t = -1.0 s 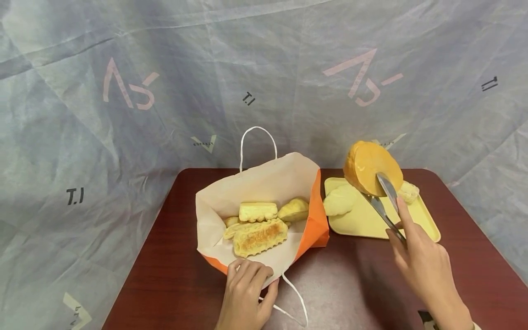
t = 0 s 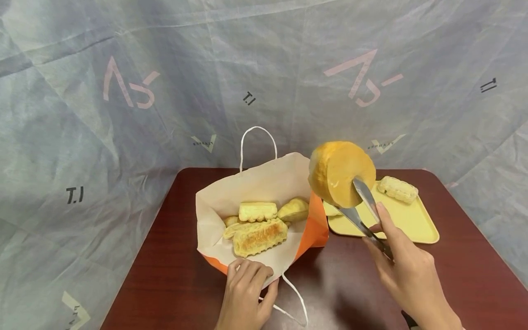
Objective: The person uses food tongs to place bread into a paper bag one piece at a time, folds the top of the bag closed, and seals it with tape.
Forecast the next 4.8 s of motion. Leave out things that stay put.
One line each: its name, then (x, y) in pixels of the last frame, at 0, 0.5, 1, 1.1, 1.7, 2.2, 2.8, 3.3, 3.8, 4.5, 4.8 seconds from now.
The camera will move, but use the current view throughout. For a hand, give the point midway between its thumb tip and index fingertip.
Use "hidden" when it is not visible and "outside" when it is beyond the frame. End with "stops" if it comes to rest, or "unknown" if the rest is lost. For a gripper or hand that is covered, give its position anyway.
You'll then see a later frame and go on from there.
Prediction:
metal food tongs: (369, 221) (353, 220) (336, 223) (335, 224) (328, 224) (332, 223) (353, 227) (382, 218) (389, 225) (414, 217) (414, 216)
large round golden bun: (342, 173) (326, 176) (305, 189) (305, 189) (294, 190) (276, 194) stops
right hand: (376, 229) (360, 229) (344, 233) (344, 232) (339, 232) (344, 230) (367, 233) (389, 226) (397, 232) (418, 221) (419, 218)

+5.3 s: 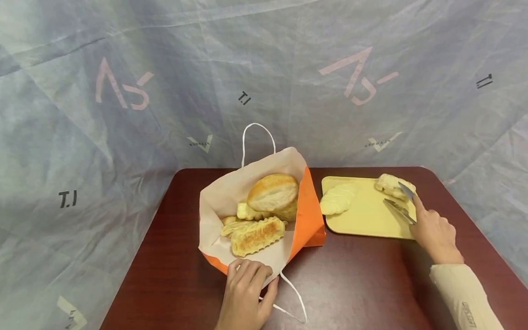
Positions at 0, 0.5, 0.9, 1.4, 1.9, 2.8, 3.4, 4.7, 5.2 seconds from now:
metal food tongs: (410, 207) (405, 199) (406, 200) (412, 206) (405, 207) (387, 208) (379, 208) (357, 213) (333, 221)
pale rectangular pastry roll: (395, 187) (395, 186) (396, 187) (401, 186) (392, 183) (370, 180) (362, 179) (330, 179) (302, 192)
right hand: (417, 210) (413, 205) (411, 206) (418, 212) (408, 214) (391, 214) (385, 217) (364, 222) (344, 229)

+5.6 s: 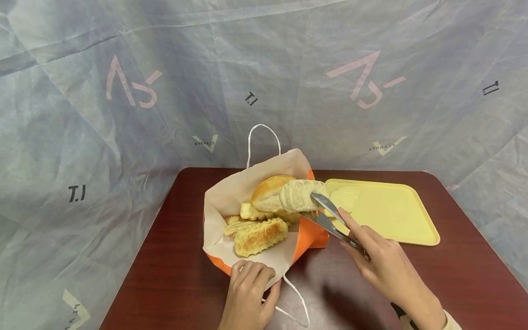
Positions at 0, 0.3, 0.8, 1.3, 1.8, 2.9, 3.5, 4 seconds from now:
metal food tongs: (333, 223) (333, 222) (330, 225) (335, 223) (325, 228) (361, 217) (375, 224) (375, 227)
pale rectangular pastry roll: (304, 195) (303, 194) (301, 199) (306, 195) (295, 201) (276, 234) stops
right hand: (344, 231) (344, 230) (342, 232) (347, 231) (340, 238) (370, 226) (382, 230) (382, 229)

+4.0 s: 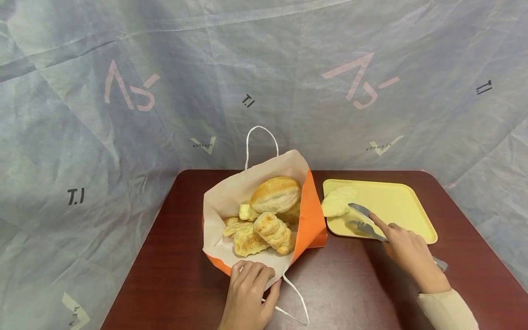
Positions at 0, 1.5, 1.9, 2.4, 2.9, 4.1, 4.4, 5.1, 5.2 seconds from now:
metal food tongs: (373, 225) (359, 214) (361, 216) (364, 220) (365, 221) (366, 218) (357, 219) (319, 221) (313, 223)
yellow croissant: (339, 201) (340, 200) (342, 199) (342, 199) (344, 200) (338, 187) (328, 189) (279, 199) (274, 201)
right hand: (380, 228) (363, 220) (366, 223) (369, 226) (371, 230) (371, 226) (364, 228) (328, 233) (323, 233)

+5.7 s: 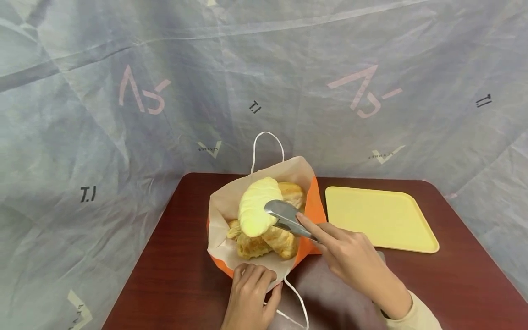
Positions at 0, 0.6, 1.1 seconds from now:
metal food tongs: (296, 223) (298, 221) (370, 233)
yellow croissant: (259, 206) (230, 232) (230, 232)
right hand: (308, 230) (304, 228) (373, 242)

